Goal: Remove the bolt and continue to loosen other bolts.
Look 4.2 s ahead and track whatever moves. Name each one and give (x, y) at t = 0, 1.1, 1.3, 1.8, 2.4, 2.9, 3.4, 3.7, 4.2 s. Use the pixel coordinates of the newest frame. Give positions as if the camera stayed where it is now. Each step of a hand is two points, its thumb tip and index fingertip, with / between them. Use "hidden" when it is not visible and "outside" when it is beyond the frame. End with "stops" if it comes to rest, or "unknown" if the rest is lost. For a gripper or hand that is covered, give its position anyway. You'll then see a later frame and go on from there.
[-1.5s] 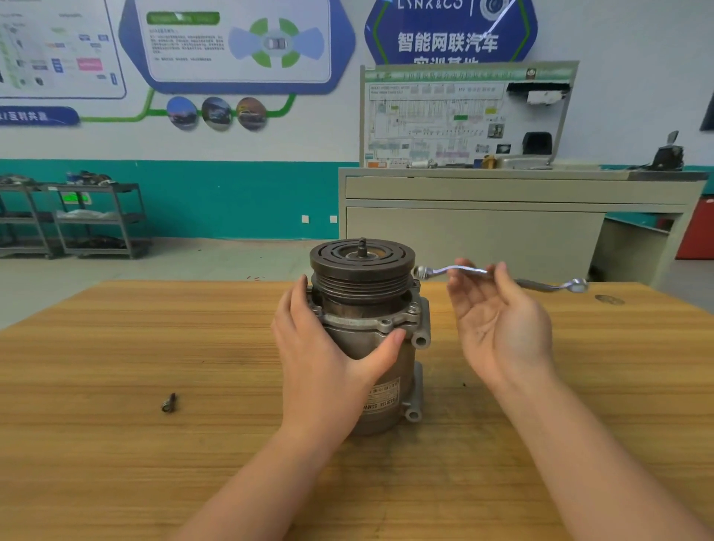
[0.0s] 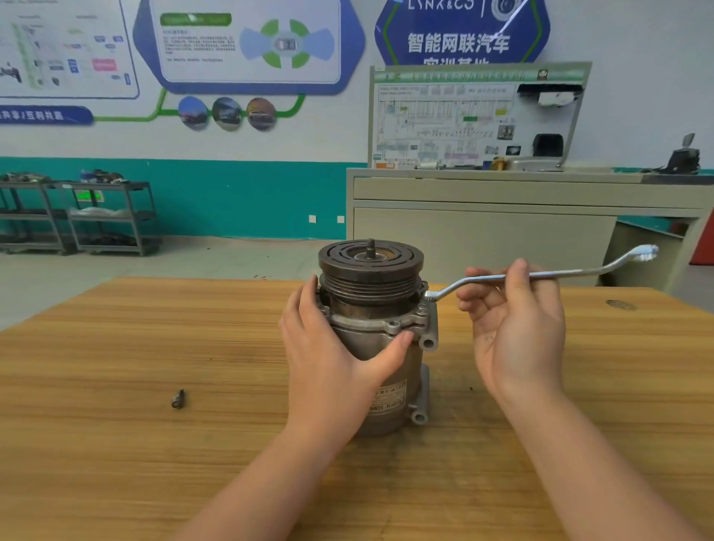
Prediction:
silver offset ring wrench: (530, 276) (525, 271) (542, 267) (534, 307) (538, 277) (540, 296) (534, 269) (494, 341) (487, 278)
right hand: (517, 260)/(504, 265) (517, 255)/(504, 262) (516, 248)/(508, 260) (524, 274)/(506, 280) (527, 255)/(517, 263) (531, 270)/(508, 278) (519, 252)/(506, 262) (438, 302)/(433, 302) (488, 259)/(476, 268)

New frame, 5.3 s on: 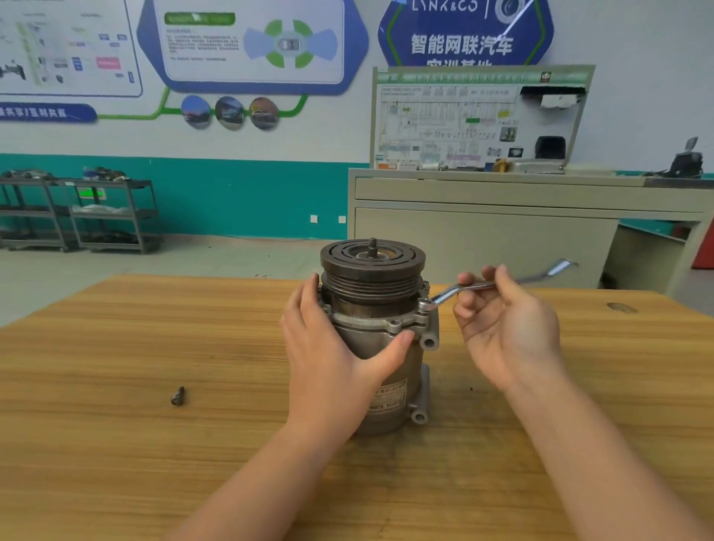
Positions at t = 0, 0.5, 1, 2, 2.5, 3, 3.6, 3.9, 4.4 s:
silver offset ring wrench: (499, 283) (543, 280) (544, 295) (472, 368) (540, 273) (486, 343) (529, 283) (541, 288) (532, 286)
right hand: (500, 268)/(490, 273) (527, 257)/(516, 265) (538, 269)/(503, 284) (427, 322)/(433, 308) (533, 253)/(523, 258) (427, 304)/(422, 298) (529, 257)/(510, 267) (491, 261)/(479, 275) (512, 266)/(509, 268)

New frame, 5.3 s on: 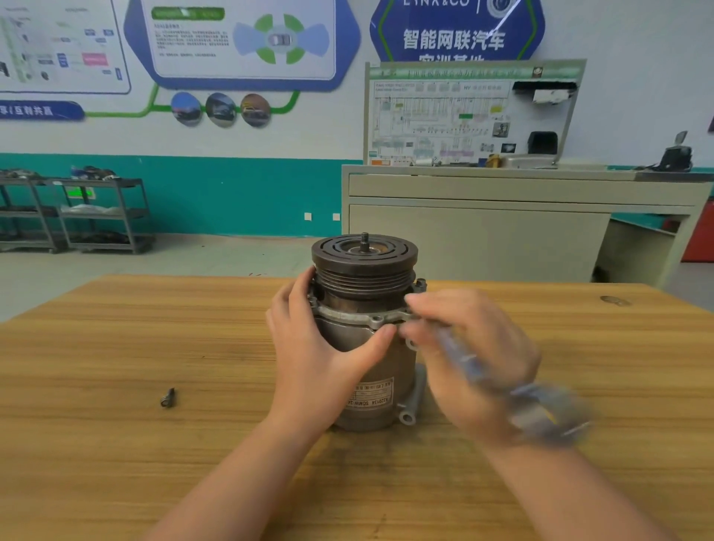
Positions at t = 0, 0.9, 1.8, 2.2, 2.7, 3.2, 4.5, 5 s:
silver offset ring wrench: (463, 361) (487, 349) (503, 323) (521, 277) (526, 271) (538, 278) (507, 267) (483, 335)
left hand: (393, 335)/(323, 263) (393, 333)/(320, 263) (406, 330)/(311, 270) (405, 332)/(315, 269) (405, 332)/(313, 268) (404, 330)/(312, 269) (391, 336)/(305, 259) (394, 337)/(307, 262)
right hand: (405, 310)/(403, 302) (433, 303)/(425, 300) (433, 292)/(430, 286) (509, 257)/(497, 260) (485, 248)/(480, 265) (515, 253)/(490, 264) (497, 247)/(481, 257) (421, 299)/(405, 295)

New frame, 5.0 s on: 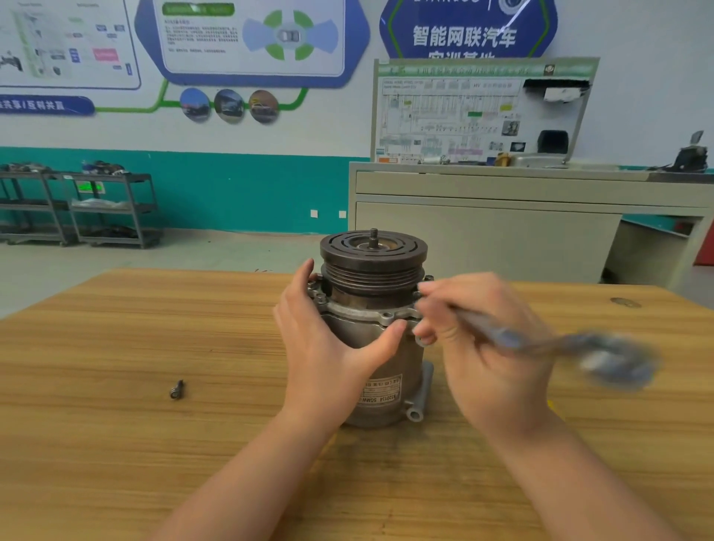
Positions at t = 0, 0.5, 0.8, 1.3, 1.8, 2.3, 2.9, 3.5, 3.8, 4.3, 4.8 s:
silver offset ring wrench: (496, 332) (500, 273) (549, 263) (497, 320) (504, 270) (538, 257) (501, 297) (492, 268) (547, 250) (485, 329) (502, 273)
right hand: (435, 294)/(417, 291) (492, 256)/(484, 257) (539, 240)/(517, 251) (443, 284)/(423, 284) (498, 247)/(488, 256) (520, 242)/(507, 250) (464, 261)/(428, 279) (491, 250)/(474, 251) (531, 228)/(512, 242) (441, 288)/(427, 291) (496, 253)/(483, 252)

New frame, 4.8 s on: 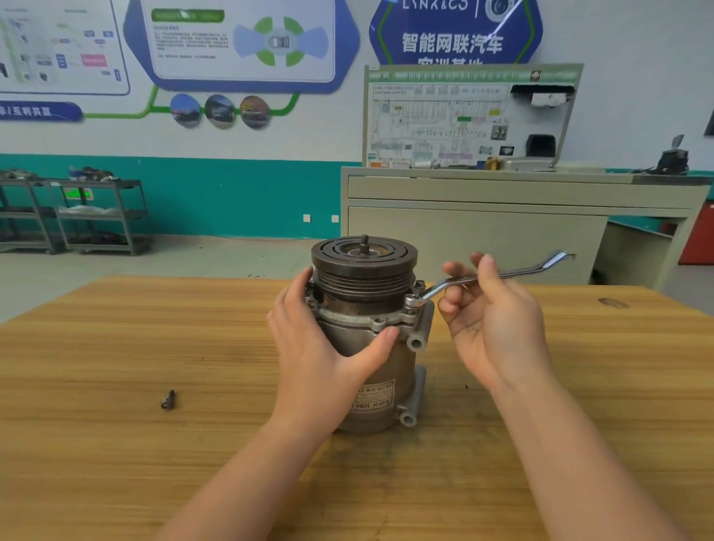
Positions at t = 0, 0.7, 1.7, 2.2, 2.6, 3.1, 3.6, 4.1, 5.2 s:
silver offset ring wrench: (491, 277) (505, 285) (536, 293) (542, 265) (505, 314) (499, 277) (534, 265) (448, 351) (478, 304)
right hand: (486, 257)/(472, 256) (489, 265)/(486, 264) (521, 268)/(505, 270) (522, 242)/(513, 253) (454, 283)/(434, 283) (494, 259)/(478, 264) (513, 237)/(504, 252) (400, 299)/(396, 303) (421, 278)/(413, 279)

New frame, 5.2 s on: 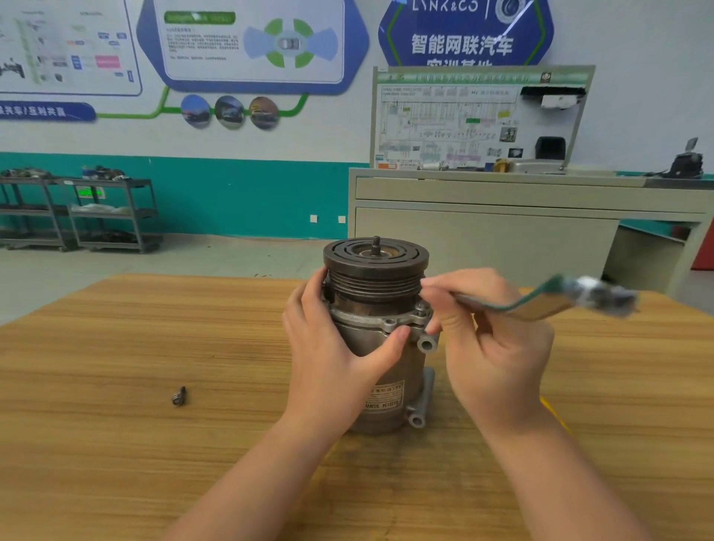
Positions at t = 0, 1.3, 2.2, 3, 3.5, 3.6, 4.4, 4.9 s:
silver offset ring wrench: (491, 307) (540, 269) (494, 277) (501, 270) (555, 267) (553, 274) (514, 271) (524, 276)
left hand: (405, 333)/(328, 264) (406, 334)/(328, 263) (438, 308)/(439, 271) (414, 307)/(426, 291) (432, 311)/(418, 225) (433, 311)/(419, 228) (432, 318)/(417, 241) (443, 320)/(414, 244)
right hand: (434, 279)/(426, 281) (506, 244)/(493, 255) (486, 259)/(472, 264) (492, 250)/(478, 257) (529, 240)/(515, 255) (517, 249)/(498, 262) (506, 258)/(499, 254) (481, 263)/(450, 267)

